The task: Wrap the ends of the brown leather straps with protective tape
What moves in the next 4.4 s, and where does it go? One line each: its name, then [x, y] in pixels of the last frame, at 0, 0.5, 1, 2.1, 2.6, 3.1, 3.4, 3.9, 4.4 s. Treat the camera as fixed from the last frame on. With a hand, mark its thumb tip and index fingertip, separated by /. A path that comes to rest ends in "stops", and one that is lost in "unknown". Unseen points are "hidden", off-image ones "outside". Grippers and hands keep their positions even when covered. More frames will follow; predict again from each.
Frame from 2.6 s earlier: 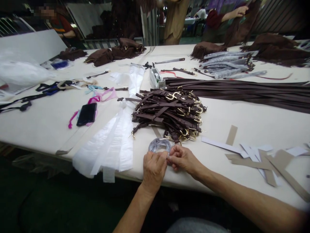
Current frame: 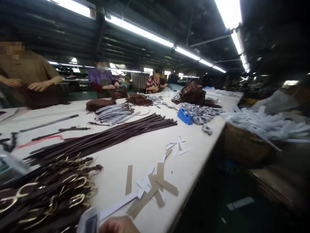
coiled strap in plastic wrap: [89, 221] [174, 138] hidden hidden hidden hidden hidden hidden hidden
long brown leather strap: hidden hidden hidden hidden hidden hidden [85, 222] outside [97, 220]
right hand: outside [173, 141]/[177, 143] [136, 162]/[136, 161] [74, 151]/[76, 148] [72, 151]/[75, 149] unknown

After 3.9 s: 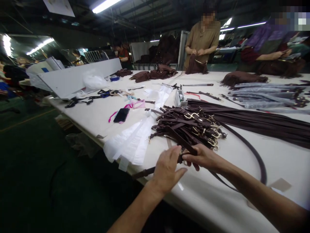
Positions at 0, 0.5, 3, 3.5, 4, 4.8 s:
short brown strap with gold buckle: [154, 170] [162, 179] hidden [88, 168] [139, 190] [168, 182]
long brown leather strap: [263, 173] [270, 169] [190, 157] [195, 164] [206, 171] [246, 175]
left hand: [183, 166]/[179, 147] [168, 155]/[170, 150] unknown
right hand: [183, 156]/[186, 162] [206, 157]/[203, 163] [259, 144]/[249, 142] unknown

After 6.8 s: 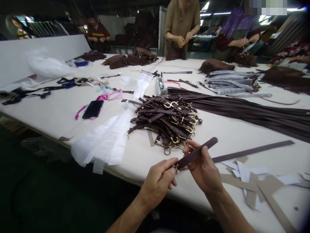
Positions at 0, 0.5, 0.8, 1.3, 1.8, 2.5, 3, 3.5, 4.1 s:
short brown strap with gold buckle: [174, 170] [173, 171] [170, 177] [176, 170] [174, 171] [172, 168] [180, 159] [161, 139] [158, 132]
long brown leather strap: [225, 157] [230, 154] [231, 157] [234, 157] [231, 156] [230, 157] [233, 158] [236, 156] [247, 164]
left hand: [177, 168]/[179, 159] [180, 165]/[177, 157] [178, 164]/[177, 158] [184, 163]/[181, 160] [179, 164]/[177, 160] [179, 164]/[177, 162] [186, 159]/[192, 147] [183, 157]/[180, 151] [183, 156]/[182, 151]
right hand: [202, 146]/[189, 142] [201, 148]/[190, 141] [197, 150]/[187, 144] [198, 156]/[188, 154] [191, 154]/[187, 157] [184, 166]/[180, 165] [186, 156]/[181, 154] [185, 152]/[186, 146] [192, 155]/[189, 166]

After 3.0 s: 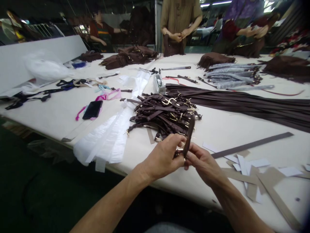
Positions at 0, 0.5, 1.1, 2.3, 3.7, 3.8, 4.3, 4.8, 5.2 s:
short brown strap with gold buckle: [178, 154] [159, 135] [156, 129] [164, 134] [116, 177] [117, 176] [124, 172] [136, 163] [156, 160]
long brown leather strap: [230, 151] [234, 149] [244, 156] [253, 153] [255, 146] [257, 145] [255, 144] [250, 150] [242, 152]
left hand: [184, 154]/[190, 142] [182, 153]/[178, 146] [181, 152]/[180, 147] [179, 163]/[182, 158] [119, 163]/[129, 179] [120, 163]/[130, 179] [120, 162]/[133, 175] [133, 157]/[139, 155] [153, 159]/[152, 154]
right hand: [184, 152]/[180, 150] [184, 147]/[184, 142] [189, 150]/[187, 160] [179, 148]/[175, 152] [209, 155]/[206, 148] [211, 154]/[208, 147] [209, 156]/[206, 149] [204, 151]/[204, 157] [207, 147]/[203, 144]

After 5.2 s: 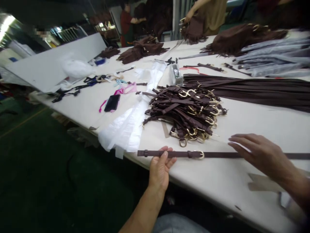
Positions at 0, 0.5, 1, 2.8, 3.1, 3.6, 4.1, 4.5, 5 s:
short brown strap with gold buckle: [170, 154] [171, 148] [170, 148] [168, 151] [188, 127] [190, 148] [190, 156] [190, 162] [183, 168]
long brown leather strap: [286, 156] [227, 155] [219, 153] outside outside [269, 149] [270, 145] [271, 142] [280, 147]
translucent white plastic sleeve: hidden hidden [124, 130] hidden [157, 169] [153, 165] [160, 174] [163, 178] [169, 182]
left hand: [167, 152]/[166, 148] [157, 149]/[159, 146] [129, 125]/[129, 127] unknown
right hand: [231, 146]/[226, 142] [174, 153]/[170, 147] [170, 150]/[168, 150] [177, 160]/[180, 159] [193, 134]/[194, 141] [197, 149]/[196, 152] unknown

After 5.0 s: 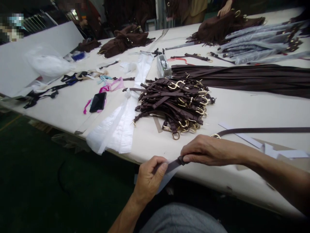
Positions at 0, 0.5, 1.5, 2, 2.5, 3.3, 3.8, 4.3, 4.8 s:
short brown strap with gold buckle: [178, 162] [179, 167] [172, 170] [173, 163] [172, 161] [163, 165] [161, 168] hidden hidden
long brown leather strap: [269, 130] [272, 134] [260, 128] [259, 132] [257, 137] [242, 137] [237, 130] [181, 149] [163, 148]
translucent white plastic sleeve: [166, 178] [169, 173] [171, 174] [169, 170] [168, 165] [161, 168] [161, 169] [155, 166] [139, 167]
left hand: [166, 165]/[168, 165] [181, 181]/[174, 161] [185, 185]/[178, 155] [179, 174]/[174, 149] [177, 172]/[168, 144] [172, 173]/[168, 176] [171, 172]/[166, 176] [165, 171]/[160, 174] [158, 164]/[155, 168]
right hand: [186, 161]/[189, 166] [185, 165]/[186, 169] [177, 168]/[176, 169] [179, 165]/[179, 162] [179, 167]/[179, 160] [172, 168]/[172, 166] [174, 162]/[176, 160] [181, 155]/[185, 155] [174, 141]/[178, 142]

